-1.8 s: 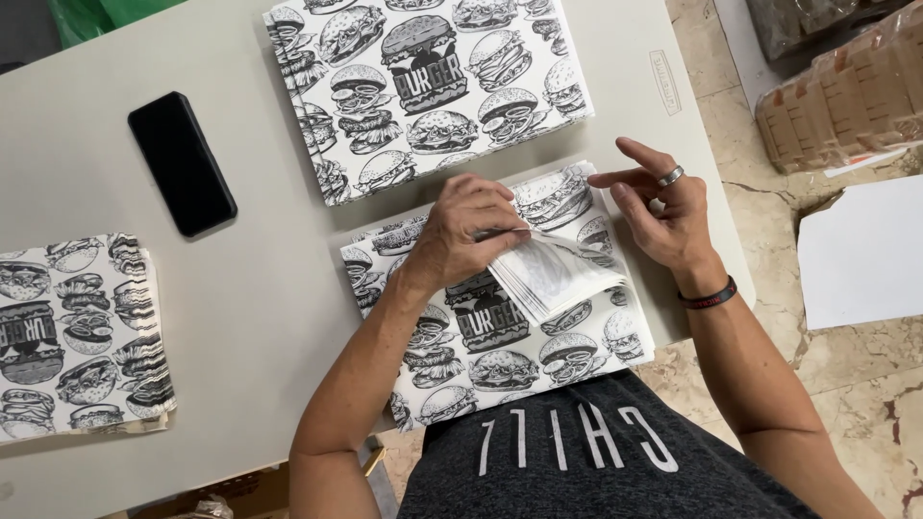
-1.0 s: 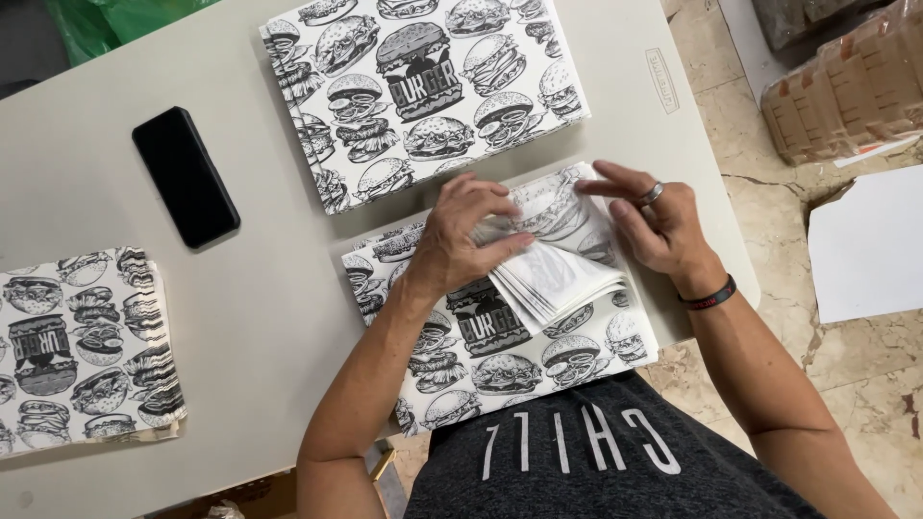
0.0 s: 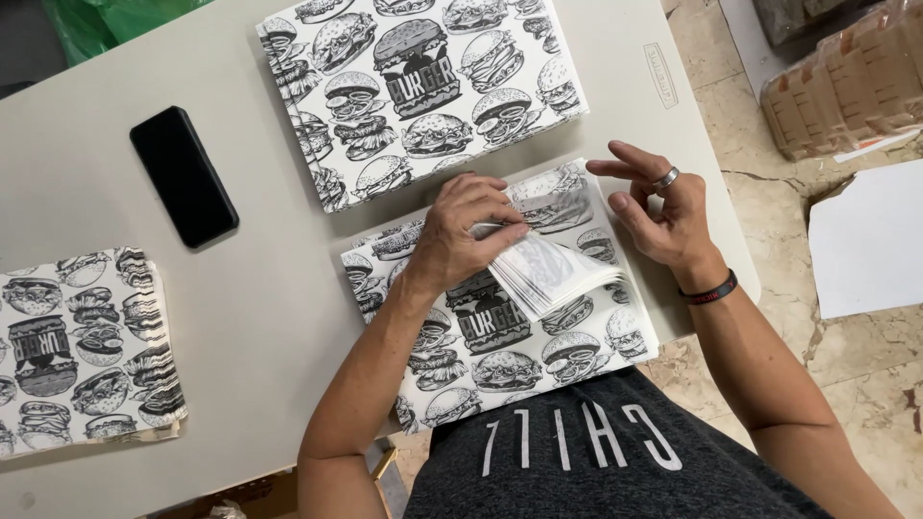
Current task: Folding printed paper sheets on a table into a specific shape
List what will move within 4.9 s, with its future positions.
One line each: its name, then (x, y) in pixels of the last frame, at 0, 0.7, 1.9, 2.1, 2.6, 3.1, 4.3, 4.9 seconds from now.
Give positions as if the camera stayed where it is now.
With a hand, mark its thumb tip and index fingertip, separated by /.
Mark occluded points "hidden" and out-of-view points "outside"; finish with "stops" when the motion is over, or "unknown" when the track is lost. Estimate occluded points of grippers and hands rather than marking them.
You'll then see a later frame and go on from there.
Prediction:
left hand: (528, 230)/(518, 224) (527, 234)/(518, 225) (517, 234)/(521, 234) (517, 236)/(515, 231) (504, 212)/(506, 238) (521, 234)/(515, 236) (525, 230)/(506, 238) (531, 227)/(508, 241)
right hand: (610, 194)/(610, 143) (605, 185)/(600, 147) (599, 203)/(600, 218) (590, 211)/(588, 214) (627, 211)/(591, 199) (608, 188)/(594, 165) (594, 202)/(572, 180) (591, 195)/(568, 168)

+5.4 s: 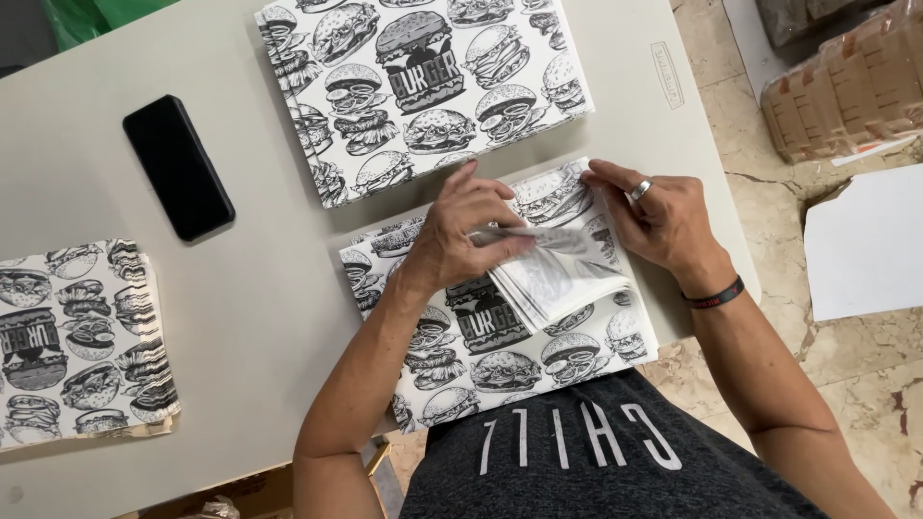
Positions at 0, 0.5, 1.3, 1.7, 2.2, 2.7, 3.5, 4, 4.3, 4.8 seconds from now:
left hand: (536, 244)/(518, 235) (535, 231)/(507, 241) (532, 222)/(504, 234) (529, 229)/(515, 228) (530, 233)/(521, 223) (527, 228)/(527, 219) (521, 233)/(533, 196) (522, 228)/(505, 246) (538, 246)/(517, 241) (535, 239)/(530, 196)
right hand: (606, 187)/(587, 167) (596, 195)/(575, 172) (593, 193)/(574, 173) (614, 176)/(595, 157) (611, 174)/(593, 157) (610, 222)/(593, 209) (614, 269)/(583, 257) (606, 180)/(589, 163) (597, 193)/(576, 173) (613, 178)/(598, 162)

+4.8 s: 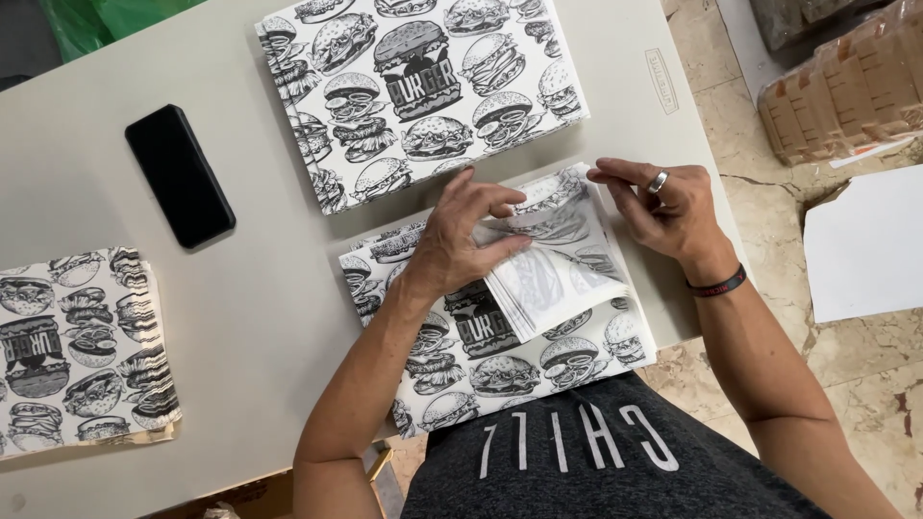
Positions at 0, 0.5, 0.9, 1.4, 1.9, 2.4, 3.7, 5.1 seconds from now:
left hand: (533, 243)/(527, 201) (529, 241)/(524, 231) (530, 248)/(522, 240) (533, 250)/(512, 250) (532, 237)/(503, 244) (521, 231)/(507, 250) (528, 231)/(538, 204) (540, 238)/(537, 233)
right hand: (610, 182)/(594, 166) (605, 189)/(588, 171) (607, 192)/(585, 170) (604, 193)/(585, 174) (581, 206)/(564, 187) (597, 186)/(577, 161) (578, 210)/(583, 213) (578, 212)/(593, 218)

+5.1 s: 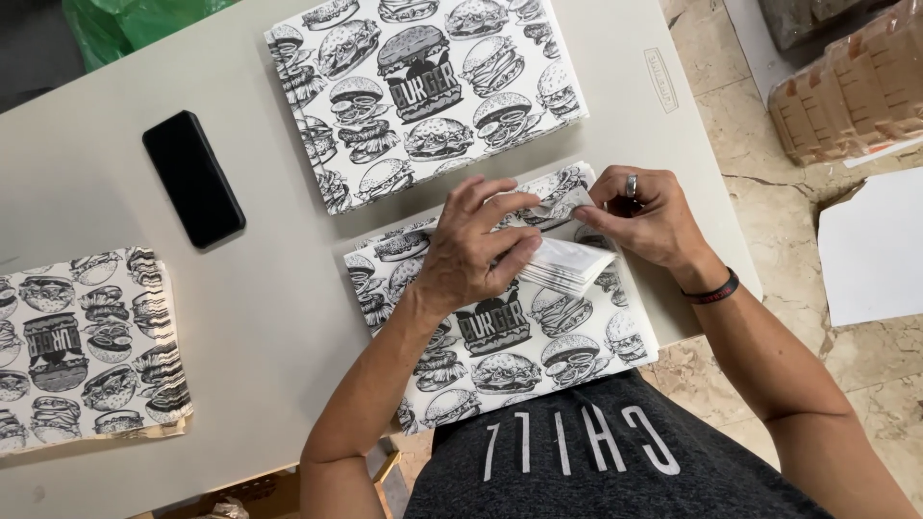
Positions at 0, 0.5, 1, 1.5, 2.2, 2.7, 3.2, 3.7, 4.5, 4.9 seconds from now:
left hand: (537, 238)/(536, 234) (544, 241)/(543, 230) (536, 242)/(544, 227) (544, 250)/(542, 247) (516, 230)/(521, 239) (526, 247)/(515, 255) (530, 244)/(519, 245) (527, 239)/(526, 209) (530, 246)/(527, 239) (529, 249)/(511, 248)
right hand: (576, 212)/(590, 218) (575, 215)/(587, 220) (577, 210)/(586, 217) (586, 201)/(592, 214) (587, 251)/(577, 249) (600, 183)/(580, 161) (582, 204)/(560, 188) (605, 184)/(589, 169) stops

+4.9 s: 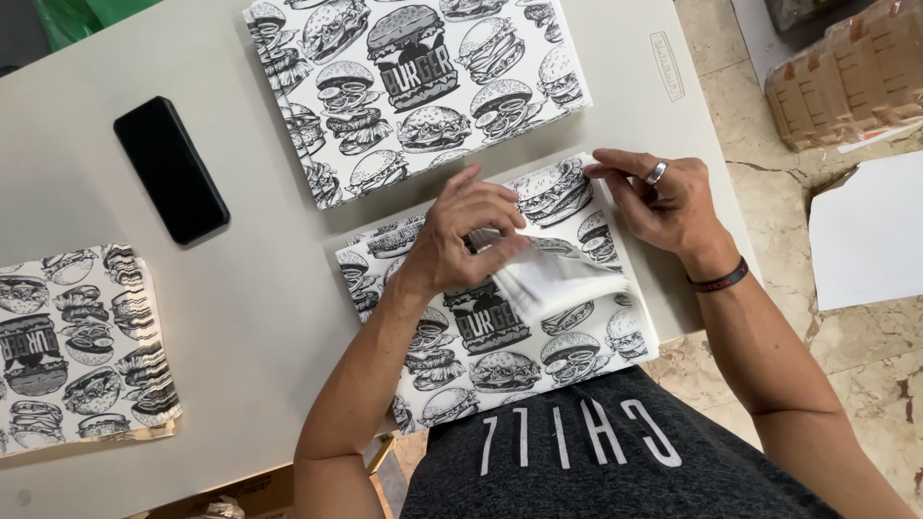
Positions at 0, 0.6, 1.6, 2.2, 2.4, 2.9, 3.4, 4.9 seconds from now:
left hand: (531, 244)/(512, 243) (539, 240)/(533, 216) (533, 228)/(507, 245) (534, 238)/(529, 210) (526, 227)/(512, 240) (536, 233)/(512, 235) (529, 223)/(508, 237) (533, 219)/(506, 238)
right hand: (611, 174)/(593, 156) (589, 198)/(567, 179) (599, 182)/(583, 166) (607, 175)/(593, 156) (597, 180)/(578, 160) (609, 172)/(594, 153) (604, 178)/(585, 156) (591, 189)/(573, 170)

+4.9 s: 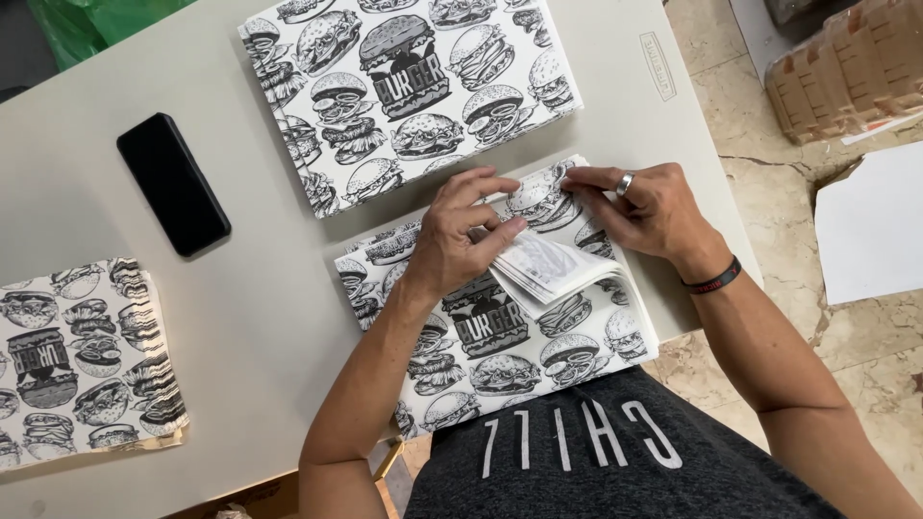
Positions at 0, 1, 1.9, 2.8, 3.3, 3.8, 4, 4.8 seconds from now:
left hand: (526, 222)/(500, 242) (523, 224)/(499, 230) (522, 219)/(503, 231) (522, 213)/(493, 236) (522, 212)/(494, 235) (519, 217)/(492, 238) (519, 217)/(494, 235) (509, 210)/(514, 211)
right hand: (583, 191)/(563, 173) (597, 178)/(583, 160) (603, 175)/(584, 158) (597, 179)/(577, 159) (573, 197)/(550, 178) (603, 199)/(589, 163) (582, 215)/(583, 214) (606, 197)/(583, 189)

